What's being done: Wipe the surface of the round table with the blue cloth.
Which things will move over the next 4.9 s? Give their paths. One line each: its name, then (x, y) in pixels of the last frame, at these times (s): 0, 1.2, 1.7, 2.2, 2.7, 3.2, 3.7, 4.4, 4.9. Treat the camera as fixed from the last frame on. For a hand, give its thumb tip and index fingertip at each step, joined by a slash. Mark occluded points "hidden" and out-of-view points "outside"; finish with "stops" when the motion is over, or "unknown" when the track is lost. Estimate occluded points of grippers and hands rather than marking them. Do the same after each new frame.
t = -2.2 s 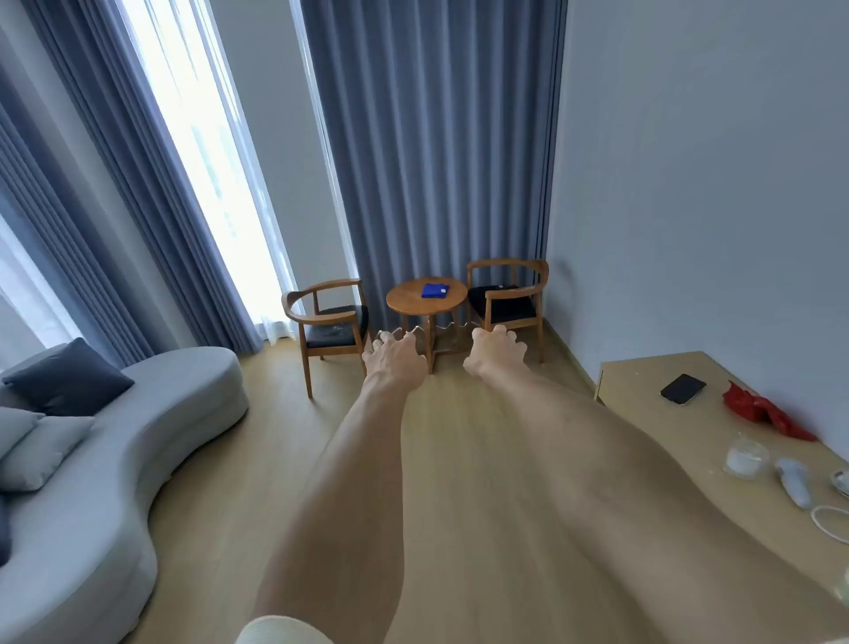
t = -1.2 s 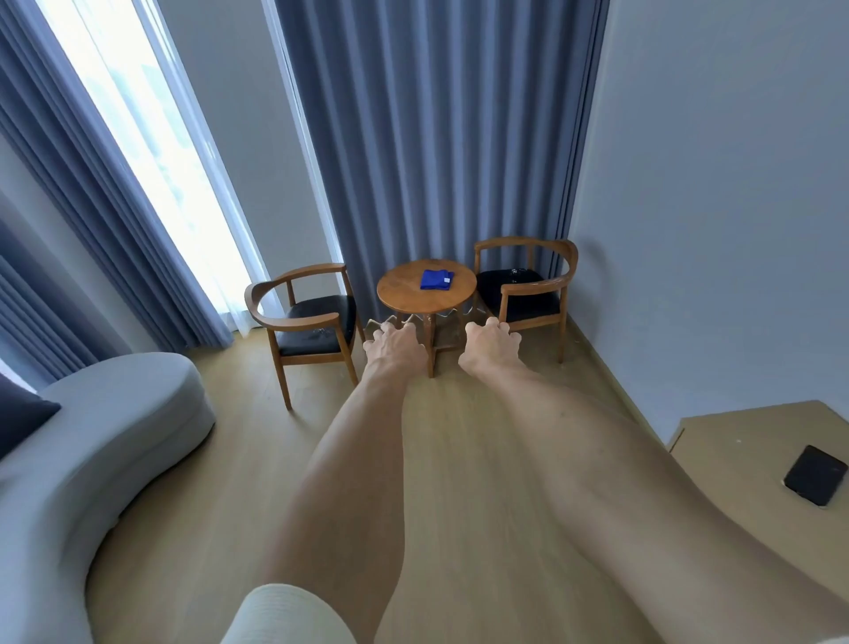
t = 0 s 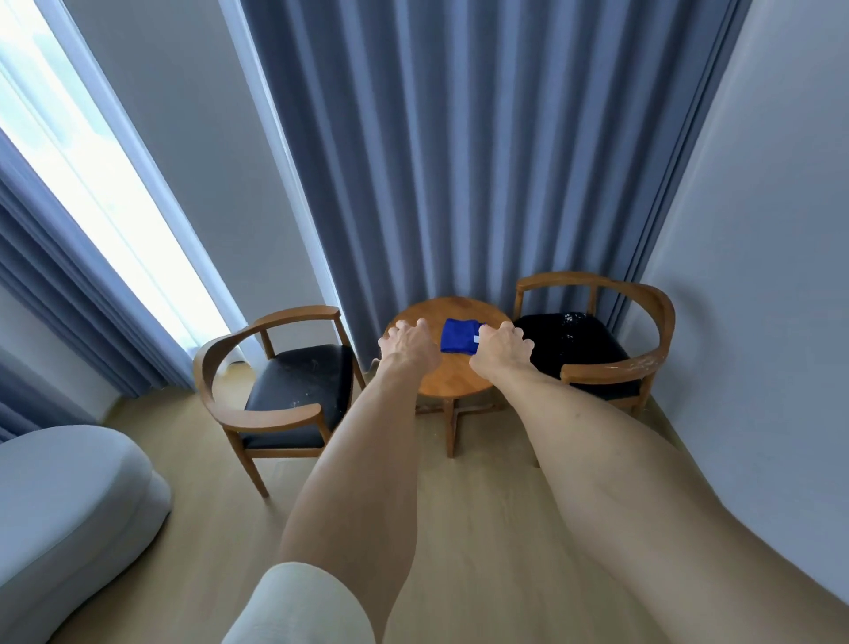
blue cloth: (462, 336) (462, 336) (463, 336) (465, 315) (420, 311) (450, 308) (497, 323) (400, 338) (463, 346)
left hand: (423, 348)/(421, 331) (420, 316)/(418, 313) (421, 320)/(417, 314) (416, 315)/(416, 312) (391, 316)/(392, 322) (414, 314)/(411, 308) (433, 322)/(430, 313) (360, 361)/(354, 358) (425, 343)/(423, 336)
right hand: (479, 359)/(484, 341) (447, 318)/(454, 312) (444, 324)/(455, 318) (448, 307)/(453, 302) (402, 305)/(405, 302) (436, 299)/(441, 296) (481, 307)/(492, 306) (384, 336)/(387, 329) (449, 337)/(455, 331)

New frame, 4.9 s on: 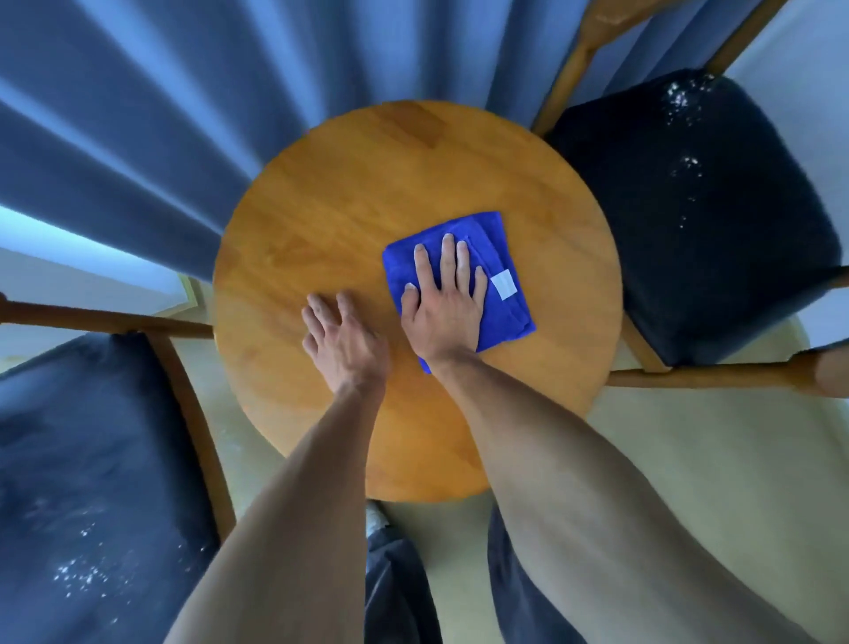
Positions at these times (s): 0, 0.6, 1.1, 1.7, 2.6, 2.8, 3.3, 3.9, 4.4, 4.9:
blue cloth: (459, 287) (570, 244) (438, 352) (373, 420) (591, 324) (576, 382) (333, 473) (288, 419) (255, 313) (259, 174)
left hand: (356, 330)/(338, 295) (455, 280)/(441, 248) (233, 459)/(212, 443) (270, 471)/(240, 431) (469, 369)/(459, 328) (393, 416)/(375, 372) (216, 512)/(216, 500) (285, 411)/(260, 434) (235, 287)/(201, 307) (257, 150)/(212, 143)
right hand: (419, 287)/(429, 253) (534, 234)/(549, 203) (392, 350)/(408, 313) (336, 436)/(337, 394) (559, 312)/(580, 281) (553, 373)/(582, 345) (284, 483)/(302, 438) (329, 327)/(333, 291) (386, 254)/(392, 222) (402, 191)/(407, 167)

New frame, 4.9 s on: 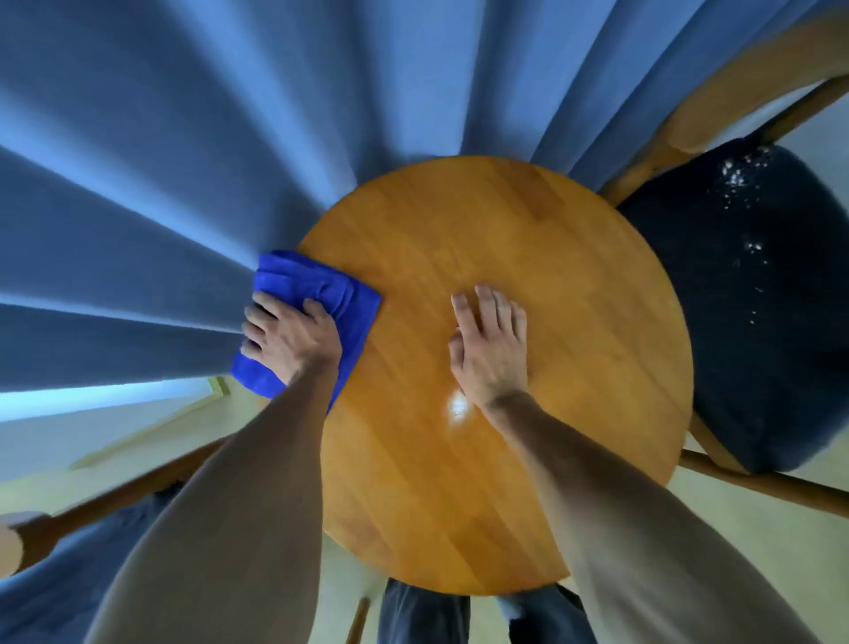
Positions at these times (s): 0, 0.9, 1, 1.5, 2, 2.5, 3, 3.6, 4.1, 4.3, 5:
blue cloth: (308, 327) (405, 231) (442, 235) (455, 219) (592, 293) (580, 374) (511, 425) (492, 466) (499, 456) (500, 464) (372, 623)
left hand: (304, 305)/(255, 299) (489, 174)/(469, 148) (527, 172)/(518, 146) (441, 282)/(410, 255) (523, 364)/(495, 328) (445, 566)/(380, 599) outside/(455, 637) outside outside outside outside
right hand: (467, 336)/(467, 304) (581, 245)/(590, 205) (606, 236)/(612, 197) (481, 230)/(491, 187) (637, 339)/(664, 307) (605, 498)/(630, 460) (559, 590)/(552, 559) (509, 640)/(492, 594) outside/(499, 594) outside/(488, 621) outside

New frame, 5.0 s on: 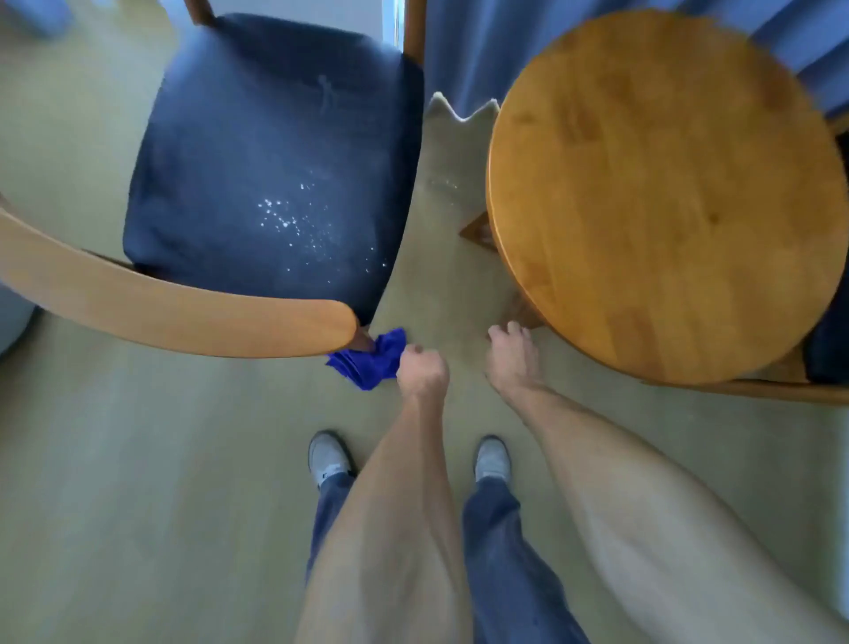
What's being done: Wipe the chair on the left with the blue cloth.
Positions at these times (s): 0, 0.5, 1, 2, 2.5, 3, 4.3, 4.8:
blue cloth: (369, 360) (369, 360) (382, 358) (478, 357) (366, 267) (255, 303) outside outside
left hand: (428, 357)/(422, 348) (370, 377)/(366, 377) (361, 371)/(365, 368) (476, 381)/(470, 382) (338, 324)/(319, 308) (133, 406)/(147, 394) outside outside
right hand: (505, 352)/(500, 342) (407, 373)/(410, 367) (391, 366)/(386, 366) (517, 360)/(512, 362) (433, 291)/(457, 228) (194, 360)/(232, 264) outside outside

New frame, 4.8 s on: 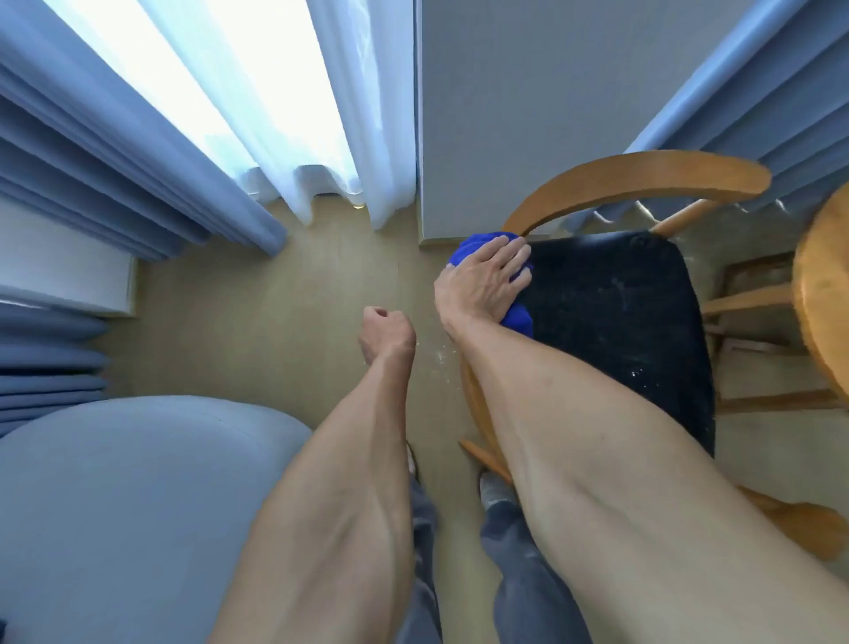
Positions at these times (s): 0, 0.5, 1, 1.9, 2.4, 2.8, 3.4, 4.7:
blue cloth: (492, 280) (549, 221) (623, 187) (748, 188) (654, 162) (667, 166) (490, 242) (501, 432)
left hand: (387, 319)/(388, 316) (442, 234)/(442, 238) (508, 188)/(506, 202) (598, 147)/(591, 161) (559, 162)/(555, 144) (456, 209)/(446, 210) (356, 284)/(355, 278) (389, 522)/(382, 504)
right hand: (458, 262)/(508, 241) (515, 198)/(514, 193) (595, 154)/(590, 155) (748, 142)/(747, 147) (603, 141)/(605, 140) (609, 134)/(627, 157) (445, 267)/(445, 269) (503, 479)/(515, 427)

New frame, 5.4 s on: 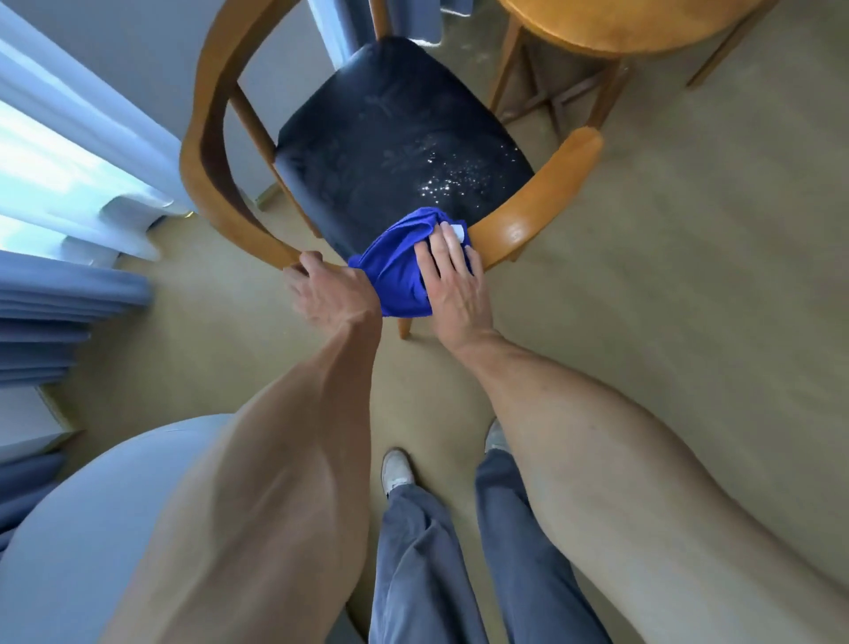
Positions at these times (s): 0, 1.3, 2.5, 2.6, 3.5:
blue cloth: (411, 263) (526, 192) (340, 267) (337, 263) (268, 234)
left hand: (332, 274)/(320, 257) (422, 163)/(420, 164) (158, 188)/(189, 202) (159, 187)/(190, 200) (157, 176)/(181, 187)
right hand: (444, 280)/(427, 241) (512, 158)/(517, 161) (332, 241)/(335, 250) (322, 236)/(330, 248) (237, 193)/(245, 219)

